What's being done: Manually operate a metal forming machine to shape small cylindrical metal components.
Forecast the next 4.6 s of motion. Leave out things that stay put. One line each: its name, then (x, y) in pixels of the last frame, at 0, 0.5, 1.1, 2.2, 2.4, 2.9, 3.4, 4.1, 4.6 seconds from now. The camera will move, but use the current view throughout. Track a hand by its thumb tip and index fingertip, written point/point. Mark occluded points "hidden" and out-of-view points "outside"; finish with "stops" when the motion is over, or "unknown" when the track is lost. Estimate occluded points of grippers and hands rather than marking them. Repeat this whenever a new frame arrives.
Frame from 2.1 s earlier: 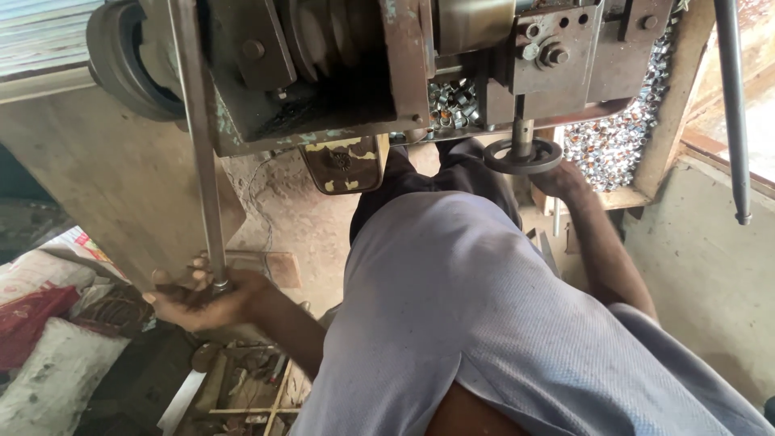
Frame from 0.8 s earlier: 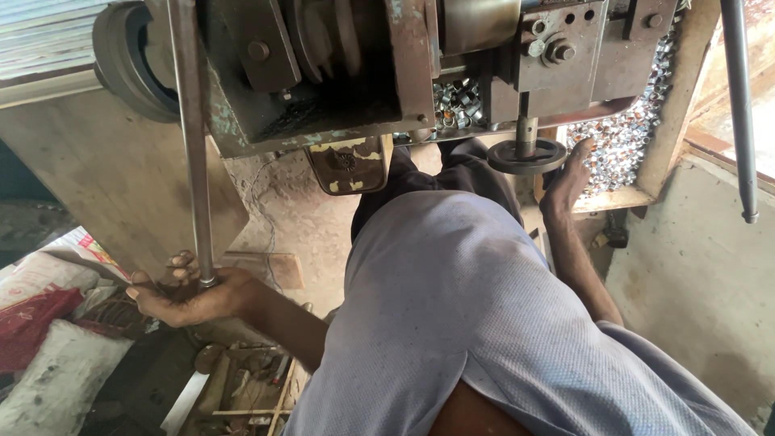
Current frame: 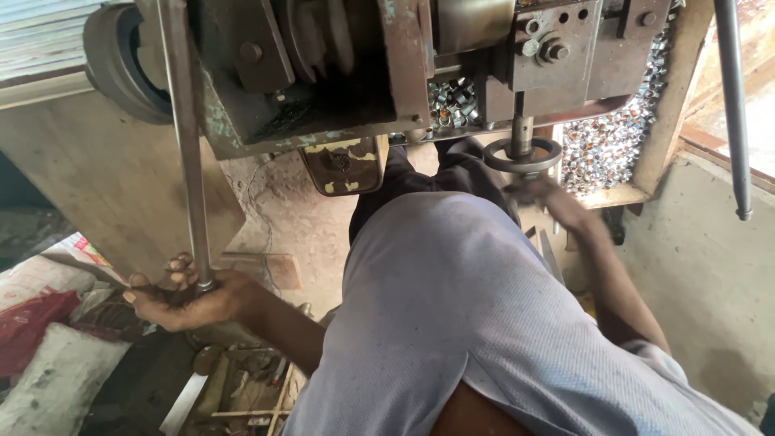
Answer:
left hand: (171, 291)/(130, 293) (158, 301)/(131, 281) (162, 294)/(123, 298) (168, 279)/(134, 287) (160, 302)/(133, 286) (182, 263)/(134, 297) (167, 289)/(134, 287) (146, 305)/(129, 285) (164, 289)/(125, 296)
right hand: (531, 185)/(514, 181) (481, 175)/(485, 178) (559, 153)/(527, 163) (513, 161)/(509, 161) (532, 187)/(515, 184) (484, 175)/(491, 181) (515, 171)/(504, 171) (590, 141)/(549, 160) (510, 158)/(505, 154)

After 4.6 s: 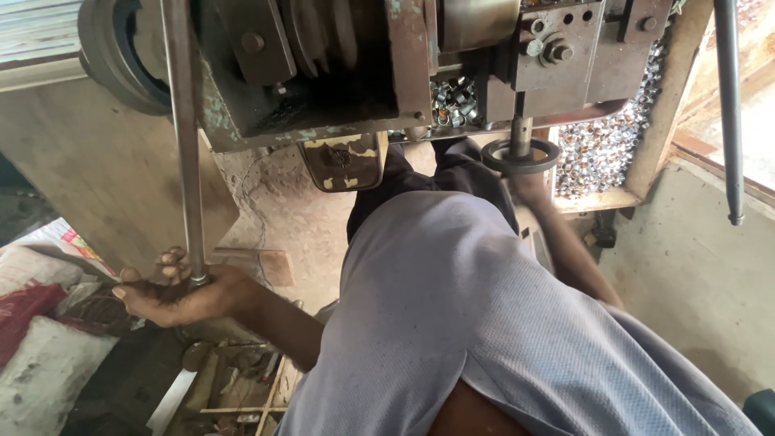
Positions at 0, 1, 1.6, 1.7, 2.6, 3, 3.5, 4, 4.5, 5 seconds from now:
left hand: (158, 285)/(117, 291) (155, 293)/(124, 282) (168, 264)/(130, 289) (156, 287)/(125, 287) (164, 271)/(120, 291) (181, 269)/(138, 294) (133, 307)/(124, 278) (140, 307)/(133, 277) (183, 255)/(129, 291) (171, 273)/(126, 286)
right hand: (507, 159)/(502, 156) (533, 160)/(529, 149) (586, 145)/(544, 163) (589, 145)/(543, 159) (538, 166)/(533, 170) (504, 160)/(493, 152) (527, 159)/(525, 147) (583, 152)/(543, 152) (593, 144)/(547, 164) (489, 160)/(490, 159)

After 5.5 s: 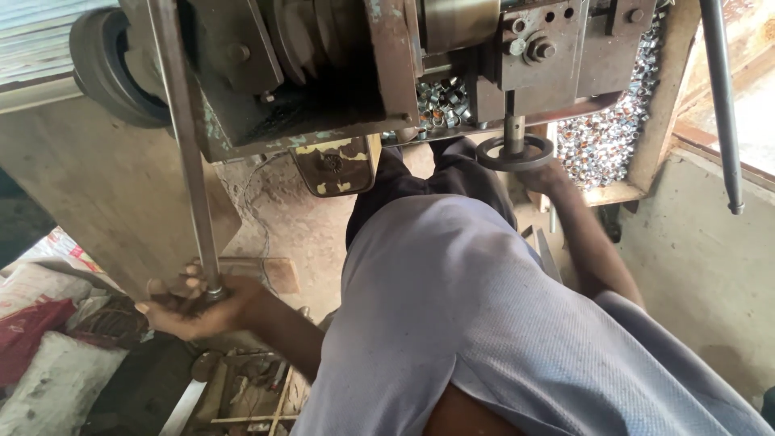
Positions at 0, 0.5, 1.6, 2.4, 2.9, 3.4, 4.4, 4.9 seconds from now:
left hand: (191, 271)/(150, 309) (175, 265)/(129, 301) (142, 317)/(138, 284) (181, 269)/(140, 304) (136, 317)/(124, 287) (160, 301)/(127, 292) (139, 309)/(124, 285) (195, 272)/(154, 304)
right hand: (507, 162)/(498, 153) (534, 164)/(530, 163) (585, 137)/(553, 166) (482, 165)/(484, 159) (522, 171)/(519, 163) (566, 147)/(534, 151) (492, 173)/(488, 158) (501, 156)/(495, 153)

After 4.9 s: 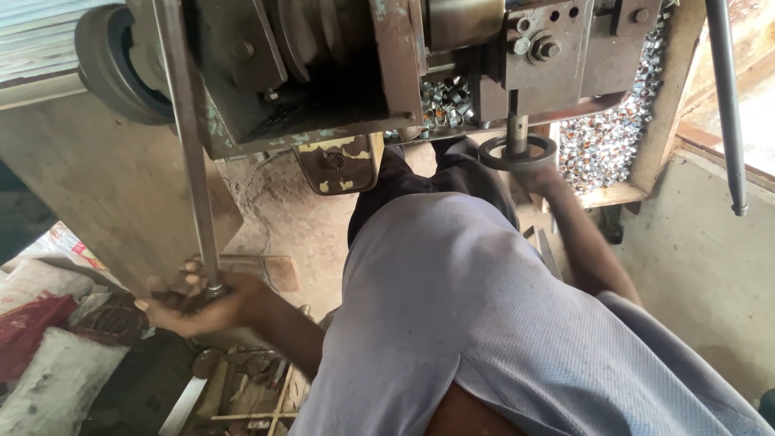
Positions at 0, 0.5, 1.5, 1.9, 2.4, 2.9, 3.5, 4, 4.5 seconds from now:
left hand: (197, 270)/(155, 302) (166, 304)/(131, 295) (161, 306)/(129, 292) (173, 285)/(132, 291) (185, 273)/(137, 307) (178, 283)/(133, 295) (156, 320)/(135, 285) (164, 301)/(131, 288) (156, 292)/(121, 298)
right hand: (504, 157)/(497, 153) (534, 165)/(526, 155) (591, 137)/(552, 162) (483, 166)/(481, 163) (479, 167)/(480, 166) (530, 172)/(516, 170) (581, 142)/(542, 145) (588, 136)/(548, 161) (535, 156)/(525, 162)

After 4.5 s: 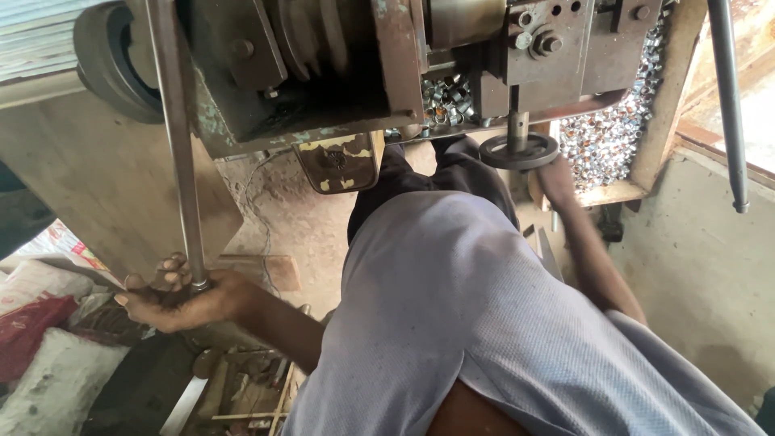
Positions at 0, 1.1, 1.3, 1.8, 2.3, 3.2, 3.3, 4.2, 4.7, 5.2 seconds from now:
long steel lever: (182, 140) (178, 141) (180, 141) (178, 140) (177, 138) (175, 108) (148, 117) (96, 85) (101, 55) (137, 71)
dark metal handwheel: (519, 150) (517, 152) (518, 153) (520, 150) (518, 148) (523, 144) (510, 139) (488, 142) (489, 148) (490, 149)
left hand: (152, 291)/(116, 297) (163, 282)/(118, 297) (155, 301)/(120, 290) (144, 312)/(128, 285) (157, 303)/(127, 298) (168, 255)/(124, 282) (168, 243)/(125, 269) (223, 133)/(180, 141) (211, 135)/(167, 143) (221, 127)/(172, 141)
right hand: (534, 155)/(524, 160) (481, 177)/(482, 177) (564, 146)/(530, 153) (589, 134)/(560, 165) (470, 154)/(473, 162) (493, 168)/(489, 159) (526, 160)/(517, 153) (549, 128)/(506, 158) (526, 139)/(497, 168) (507, 177)/(500, 182)

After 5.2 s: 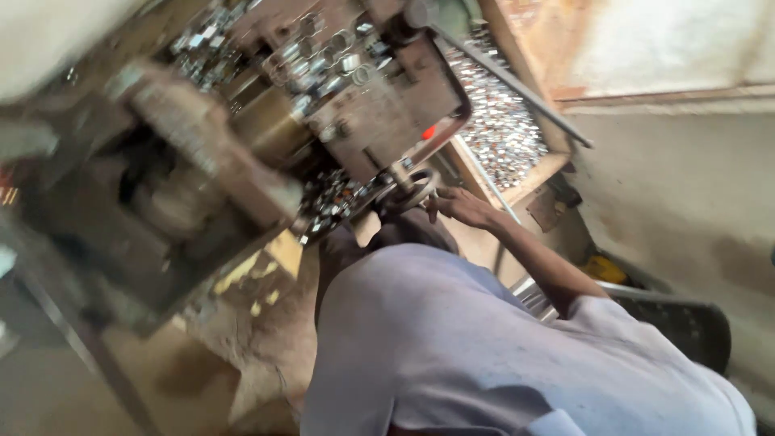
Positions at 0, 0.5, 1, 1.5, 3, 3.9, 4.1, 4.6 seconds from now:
long steel lever: (79, 333) (141, 287) (147, 330) (151, 341) (155, 341) (157, 344) (152, 343) (149, 343)
dark metal handwheel: (407, 191) (444, 172) (434, 177) stops
left hand: (168, 327)/(132, 365) (165, 406)/outside outside outside outside outside outside outside
right hand: (433, 204)/(433, 210) (426, 191)/(418, 190) (420, 201)/(415, 195) (468, 138)/(457, 169) (419, 186)/(414, 186) (469, 140)/(447, 158) (472, 133)/(469, 167) (455, 153)/(446, 177)

